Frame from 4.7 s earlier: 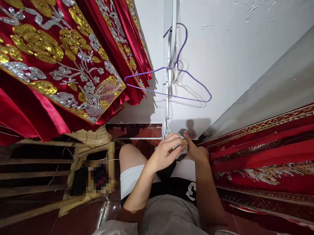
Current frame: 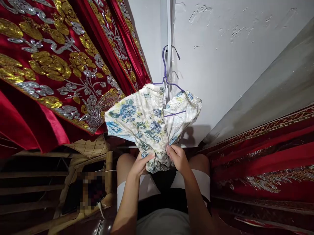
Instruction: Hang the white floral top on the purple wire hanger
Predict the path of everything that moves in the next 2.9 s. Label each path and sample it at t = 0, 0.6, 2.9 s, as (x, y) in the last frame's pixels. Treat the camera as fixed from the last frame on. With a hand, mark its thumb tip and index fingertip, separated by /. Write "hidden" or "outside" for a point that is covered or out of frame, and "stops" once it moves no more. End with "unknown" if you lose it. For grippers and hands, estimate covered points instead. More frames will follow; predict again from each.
white floral top: (155, 127) (165, 122) (163, 140)
left hand: (153, 150)/(151, 144) (168, 146)/(166, 151) (145, 153)/(140, 148)
right hand: (167, 146)/(170, 156) (170, 116)/(172, 123) (179, 110)/(175, 105)

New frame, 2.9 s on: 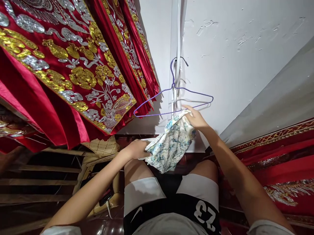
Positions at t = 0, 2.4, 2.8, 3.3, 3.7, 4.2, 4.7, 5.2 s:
white floral top: (171, 142) (128, 165) (168, 125) (166, 133) (163, 128) (175, 129) (171, 124) (173, 126)
purple wire hanger: (174, 96) (140, 133) (197, 88) (180, 96) stops
left hand: (153, 154)/(148, 150) (165, 105)/(167, 101) (140, 127)/(153, 125) (170, 156)/(165, 146) (164, 153)/(148, 147) (171, 154)/(170, 157) (177, 157)/(178, 159) (179, 147)/(181, 146)
right hand: (187, 114)/(182, 109) (176, 140)/(171, 119) (208, 118)/(216, 105) (183, 146)/(184, 149) (174, 152)/(174, 161) (205, 88)/(201, 100) (178, 127)/(180, 135) (188, 98)/(187, 106)

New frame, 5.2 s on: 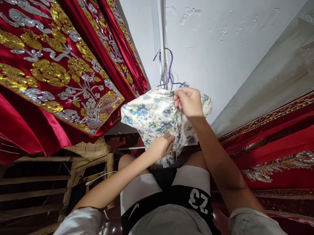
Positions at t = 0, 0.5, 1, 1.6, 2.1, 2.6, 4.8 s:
white floral top: (163, 122) (166, 127) (156, 118) (173, 150) (165, 140) (164, 132) (142, 163)
left hand: (171, 142)/(173, 141) (167, 108)/(165, 110) unknown
right hand: (175, 92)/(174, 101) (171, 110)/(173, 119) (172, 127)/(175, 135) (179, 133)/(170, 143) (175, 120)/(170, 113) (192, 115)/(188, 114) (162, 201)/(154, 142)

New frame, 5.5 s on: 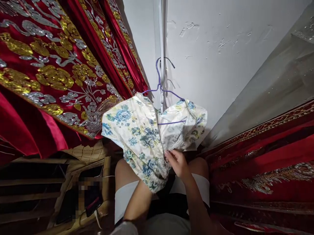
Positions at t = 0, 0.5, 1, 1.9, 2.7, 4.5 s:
white floral top: (152, 137) (153, 130) (161, 125) (158, 123) (167, 153) (163, 132)
purple wire hanger: hidden (158, 97) (158, 97) (158, 97) (158, 97) (165, 95)
right hand: (165, 152)/(168, 161) (162, 151)/(163, 161) (163, 125)/(165, 133) (163, 134)/(167, 142) (162, 139)/(158, 144) (197, 109)/(206, 96)

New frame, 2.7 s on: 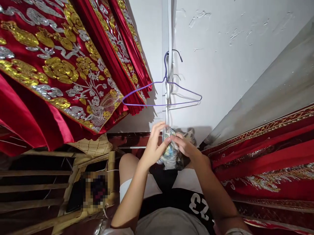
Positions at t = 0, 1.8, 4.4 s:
white floral top: (172, 149) (168, 128) (163, 127)
left hand: (169, 139)/(171, 128) (145, 102)/(146, 99) (153, 146)/(148, 134)
right hand: (168, 136)/(162, 140) (204, 105)/(213, 92) (208, 98)/(203, 103)

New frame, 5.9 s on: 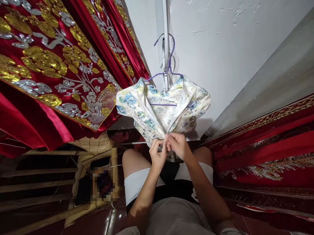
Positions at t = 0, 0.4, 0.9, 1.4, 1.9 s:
white floral top: (163, 114) (162, 114) (160, 108) (173, 120) (173, 147)
left hand: (166, 144)/(166, 145) (166, 132)/(167, 129) (114, 81)/(118, 85) (142, 128)/(143, 128) (167, 135)/(168, 121)
right hand: (166, 131)/(168, 142) (168, 82)/(169, 96) (166, 116)/(170, 124) (174, 143)/(178, 151) (168, 134)/(166, 137)

